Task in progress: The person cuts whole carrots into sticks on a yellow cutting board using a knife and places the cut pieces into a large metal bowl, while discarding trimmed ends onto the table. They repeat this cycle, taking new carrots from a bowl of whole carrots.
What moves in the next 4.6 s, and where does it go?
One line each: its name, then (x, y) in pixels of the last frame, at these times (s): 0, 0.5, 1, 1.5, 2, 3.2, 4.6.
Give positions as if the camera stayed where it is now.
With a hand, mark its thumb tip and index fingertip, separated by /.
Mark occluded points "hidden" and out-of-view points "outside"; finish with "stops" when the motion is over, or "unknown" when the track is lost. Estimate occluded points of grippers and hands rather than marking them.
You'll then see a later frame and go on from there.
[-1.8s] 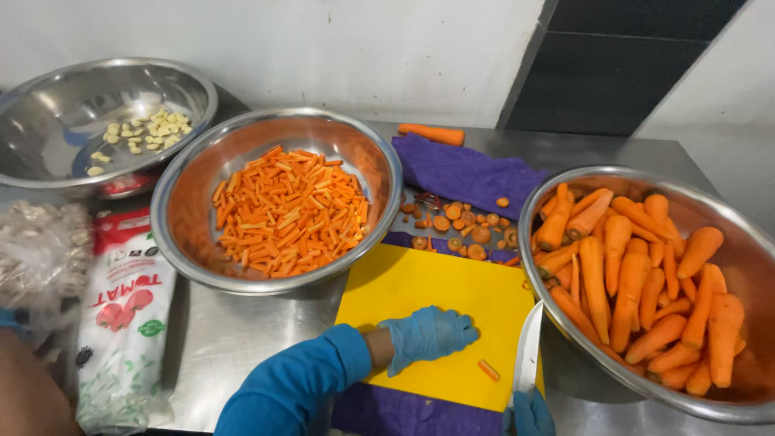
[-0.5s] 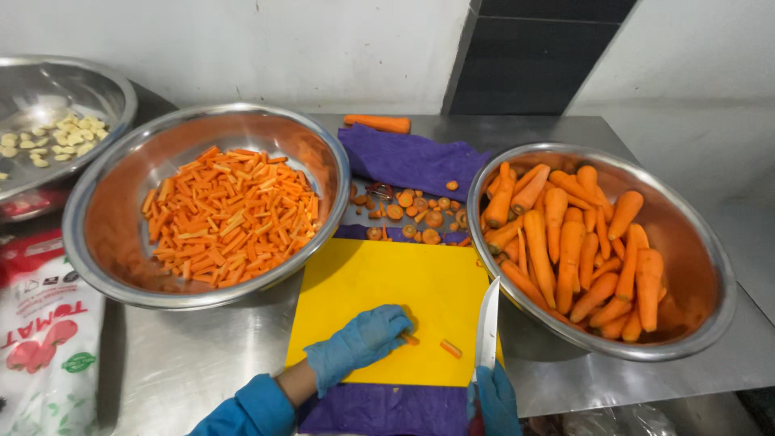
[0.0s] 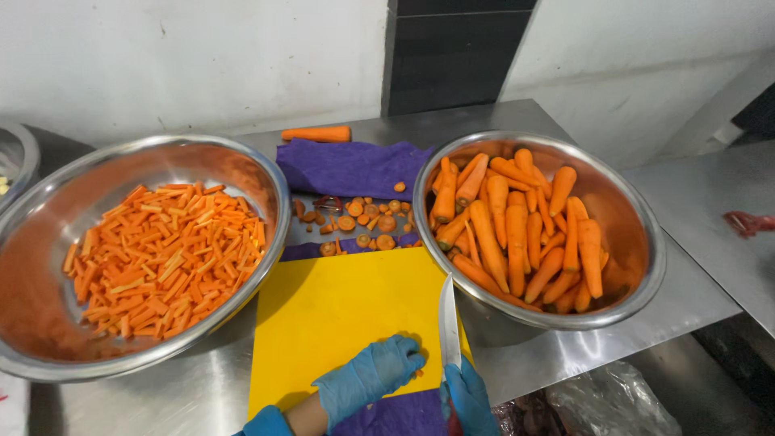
kitchen knife with red handle: (449, 339) (443, 338) (448, 340) (446, 335) (374, 309) (364, 300) (367, 312)
peeled carrot: (453, 228) (453, 228) (474, 229) (353, 319) (339, 341) (341, 334) (343, 334)
small carrot stick: (418, 371) (298, 282) hidden hidden hidden hidden hidden
left hand: (416, 375)/(418, 361) (305, 291)/(299, 271) (495, 251)/(515, 250) (366, 327)/(365, 294) (355, 345)/(350, 319) (349, 341)/(342, 312) (367, 346)/(357, 282)
right hand: (448, 365)/(440, 352) (442, 367)/(437, 356) (441, 359)/(434, 348) (427, 338)/(428, 320) (392, 337)/(392, 304) (390, 331)/(386, 303) (381, 342)/(385, 320)

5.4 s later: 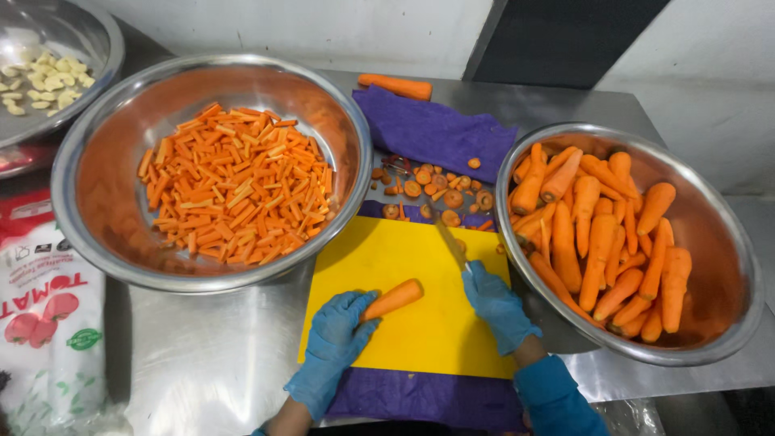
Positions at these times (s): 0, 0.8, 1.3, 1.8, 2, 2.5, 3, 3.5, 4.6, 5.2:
kitchen knife with red handle: (455, 249) (421, 307) (421, 314) (411, 292) (406, 298) (395, 304) (388, 316) (385, 314) (418, 316) (412, 325)
peeled carrot: (385, 303) (396, 313) (398, 312) (396, 305) (393, 312) (389, 312) (373, 318) (366, 319) (398, 328) (400, 329)
left hand: (380, 322)/(376, 293) (402, 340)/(391, 289) (411, 349)/(409, 277) (407, 330)/(393, 259) (377, 310)/(375, 258) (363, 311)/(382, 274) (344, 313)/(370, 278) (363, 338)/(357, 303) (404, 337)/(398, 316) (404, 340)/(393, 311)
right hand: (463, 283)/(467, 273) (444, 356)/(452, 331) (432, 346)/(442, 324) (423, 323)/(432, 310) (424, 338)/(431, 317) (411, 340)/(420, 327) (404, 356)/(413, 333) (406, 349)/(414, 336) (426, 358)/(436, 344) (432, 378)/(437, 370)

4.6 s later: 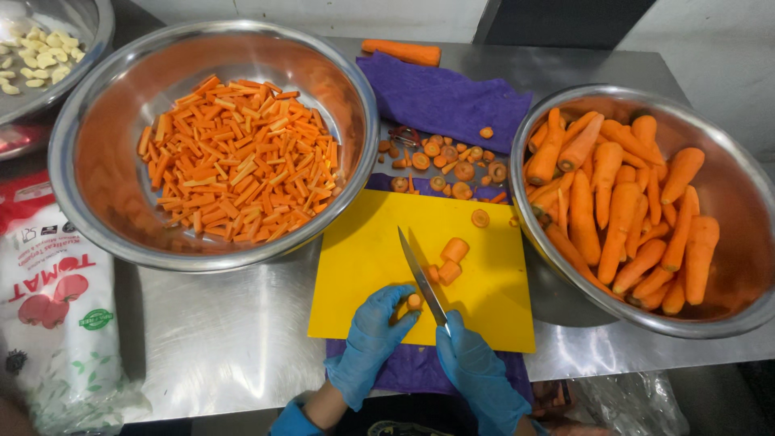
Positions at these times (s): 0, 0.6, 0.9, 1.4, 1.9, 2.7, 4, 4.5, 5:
kitchen knife with red handle: (429, 292) (423, 301) (425, 306) (424, 305) (420, 298) (414, 313) (413, 321) (406, 333) (422, 301)
peeled carrot: (409, 304) (411, 305) (410, 302) (411, 303) (414, 299) (403, 305) (403, 308) (415, 303) (400, 321)
left hand: (416, 313)/(409, 292) (416, 317)/(404, 287) (397, 319)/(404, 271) (389, 318)/(402, 274) (415, 315)/(411, 291) (373, 316)/(386, 285) (399, 295)/(405, 276) (417, 306)/(416, 294) (385, 327)/(408, 314)
right hand: (438, 334)/(448, 320) (444, 353)/(449, 345) (452, 352)/(455, 328) (453, 346)/(454, 325) (439, 339)/(449, 319) (441, 340)/(444, 327) (423, 345)/(434, 333) (422, 360)/(429, 347) (438, 343)/(446, 329)

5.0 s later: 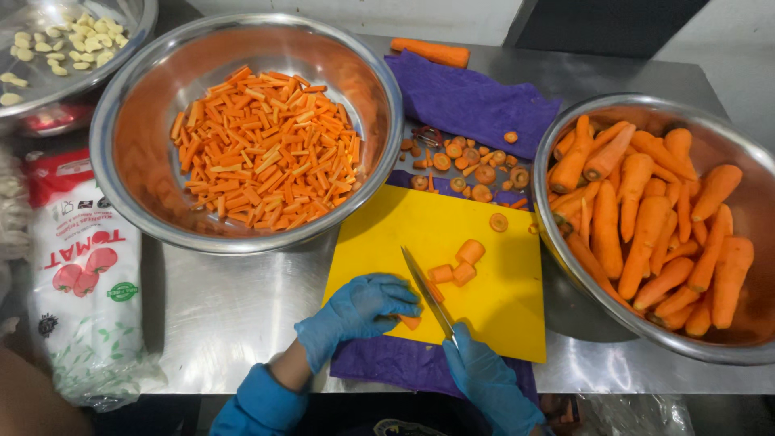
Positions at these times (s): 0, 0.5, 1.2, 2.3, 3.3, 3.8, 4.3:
kitchen knife with red handle: (434, 302) (418, 318) (412, 318) (490, 308) (492, 309) (493, 307) (464, 308)
short carrot chunk: (441, 274) (441, 274) (441, 274) (441, 274) (309, 332) (309, 308) (375, 347)
left hand: (395, 323)/(419, 313) (370, 311)/(393, 281) (362, 315)/(385, 278) (421, 288)/(408, 280) (311, 339)/(307, 304) (319, 320)/(316, 290) (377, 362)/(367, 331)
right hand: (447, 345)/(456, 331) (440, 346)/(447, 338) (430, 348)/(439, 339) (487, 344)/(483, 350) (487, 346)/(483, 349) (486, 343)/(483, 343) (441, 361)/(450, 341)

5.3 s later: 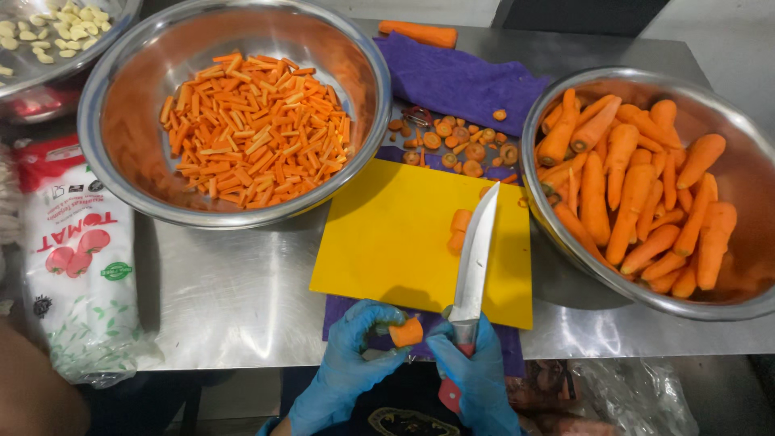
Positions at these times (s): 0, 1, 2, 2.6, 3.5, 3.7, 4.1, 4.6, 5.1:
kitchen knife with red handle: (471, 281) (488, 316) (415, 295) (411, 296) (415, 297) (416, 300) (402, 295) (436, 286) (430, 291)
short carrot chunk: (406, 332) (388, 293) (399, 289) (398, 290) (396, 291) (393, 293) (393, 293) (408, 291) (403, 277)
left hand: (405, 350)/(399, 319) (394, 308)/(392, 281) (375, 291)/(392, 256) (367, 289)/(386, 259) (397, 311)/(385, 273) (394, 307)/(384, 273) (393, 306)/(382, 267) (394, 293)/(410, 273) (404, 295)/(399, 244)
right hand: (435, 340)/(447, 314) (474, 359)/(490, 344) (437, 334)/(445, 325) (431, 332)/(438, 319) (442, 322)/(447, 311) (444, 324)/(451, 316) (425, 328)/(433, 317) (448, 324)/(455, 314) (441, 339)/(449, 321)

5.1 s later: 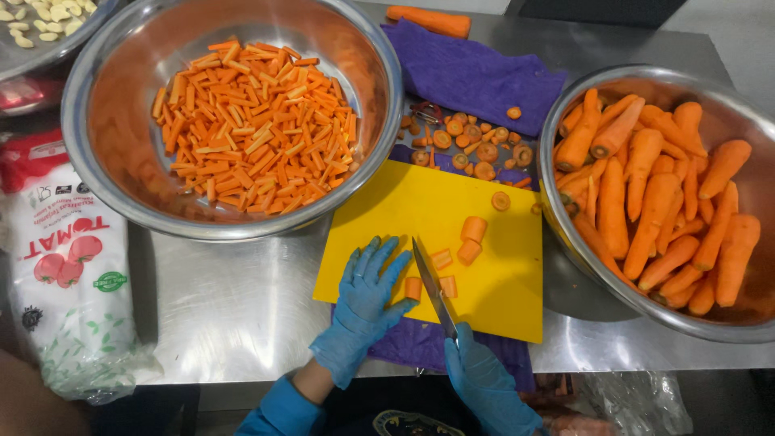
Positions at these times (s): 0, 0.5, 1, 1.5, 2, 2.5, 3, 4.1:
kitchen knife with red handle: (437, 297) (437, 297) (423, 294) (423, 295) (422, 285) (415, 304) (436, 279) (410, 298)
left hand: (413, 306)/(409, 254) (421, 311)/(399, 259) (410, 313)/(402, 245) (402, 313)/(397, 249) (407, 291)/(390, 232) (453, 261)/(458, 240) (414, 297)/(417, 269) (391, 313)/(384, 258)
right hand: (449, 347)/(457, 329) (450, 347)/(457, 332) (440, 340)/(446, 318) (443, 337)/(449, 315) (435, 332)/(444, 317) (430, 340)/(435, 321) (446, 322)/(456, 309) (431, 338)/(438, 318)

